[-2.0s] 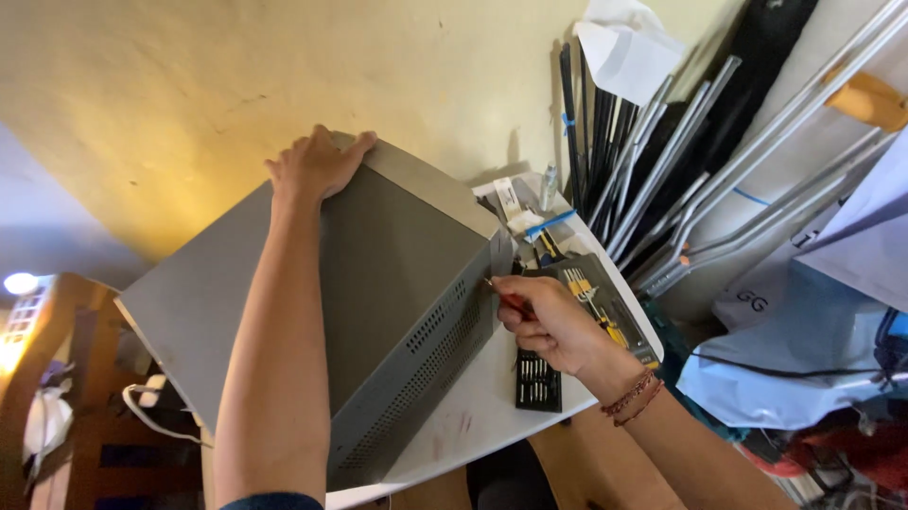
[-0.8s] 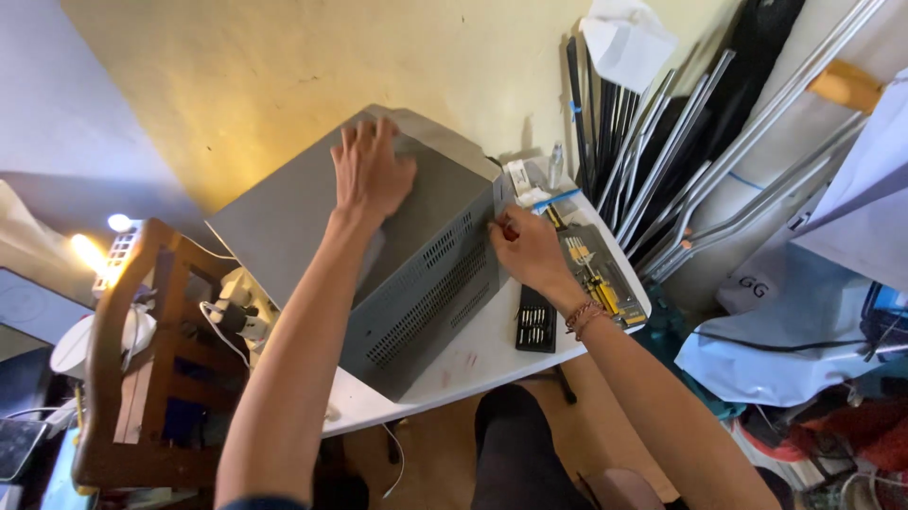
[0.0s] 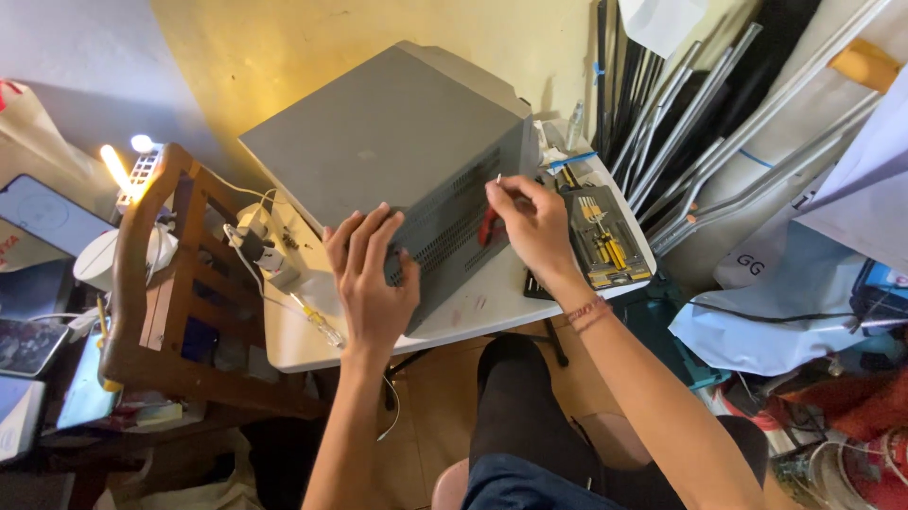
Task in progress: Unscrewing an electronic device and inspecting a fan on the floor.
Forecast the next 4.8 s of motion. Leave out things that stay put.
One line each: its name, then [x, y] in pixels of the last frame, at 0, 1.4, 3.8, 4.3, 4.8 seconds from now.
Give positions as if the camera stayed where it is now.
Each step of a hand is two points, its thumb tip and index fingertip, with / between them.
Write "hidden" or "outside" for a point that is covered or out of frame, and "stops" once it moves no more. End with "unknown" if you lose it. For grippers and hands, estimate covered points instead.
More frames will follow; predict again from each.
left hand: [397, 252]/[398, 220] [340, 354]/[326, 334] unknown
right hand: [493, 191]/[489, 197] [339, 321]/[337, 316] [612, 338]/[605, 335] [799, 350]/[794, 347] outside/[841, 504]

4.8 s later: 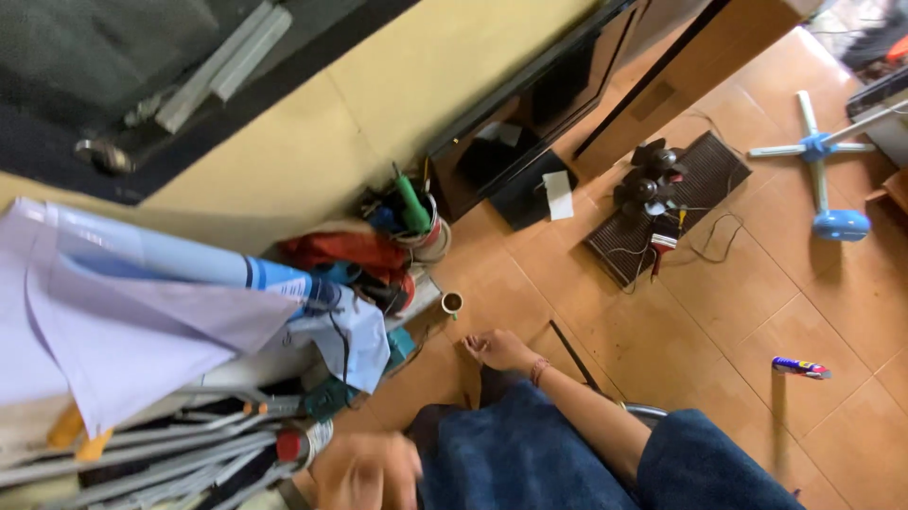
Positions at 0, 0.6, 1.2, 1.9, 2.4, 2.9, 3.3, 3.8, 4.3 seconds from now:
blue spray can with red cap and straw: [802, 368] [802, 368] [802, 368] [802, 368] [802, 368] [802, 368] [803, 368] [797, 363] [790, 321]
left hand: [365, 467]/[382, 445] [375, 399]/[389, 400] [410, 308]/[413, 307] [508, 245]/[509, 245] [613, 218]/[611, 220] [741, 304]/[741, 303] [740, 302]/[736, 313] [729, 288]/[722, 304] [742, 283]/[734, 296]
right hand: [478, 347]/[477, 351] [474, 340]/[474, 334] [529, 305]/[533, 301] [615, 300]/[615, 301] [708, 305]/[703, 306] [785, 349]/[787, 353] [799, 383]/[819, 377] [789, 360]/[812, 361] [791, 316]/[807, 320]

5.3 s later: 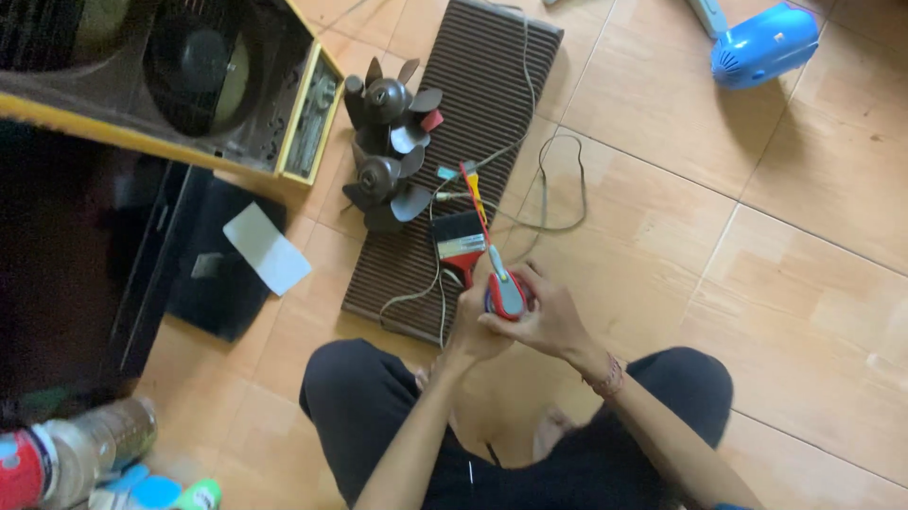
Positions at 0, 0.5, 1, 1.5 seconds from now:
blue spray can with red cap and straw: [506, 296] outside hidden hidden
left hand: [519, 311]/[511, 276] outside/[399, 428] unknown
right hand: [485, 321]/[501, 276] outside/[377, 398] unknown

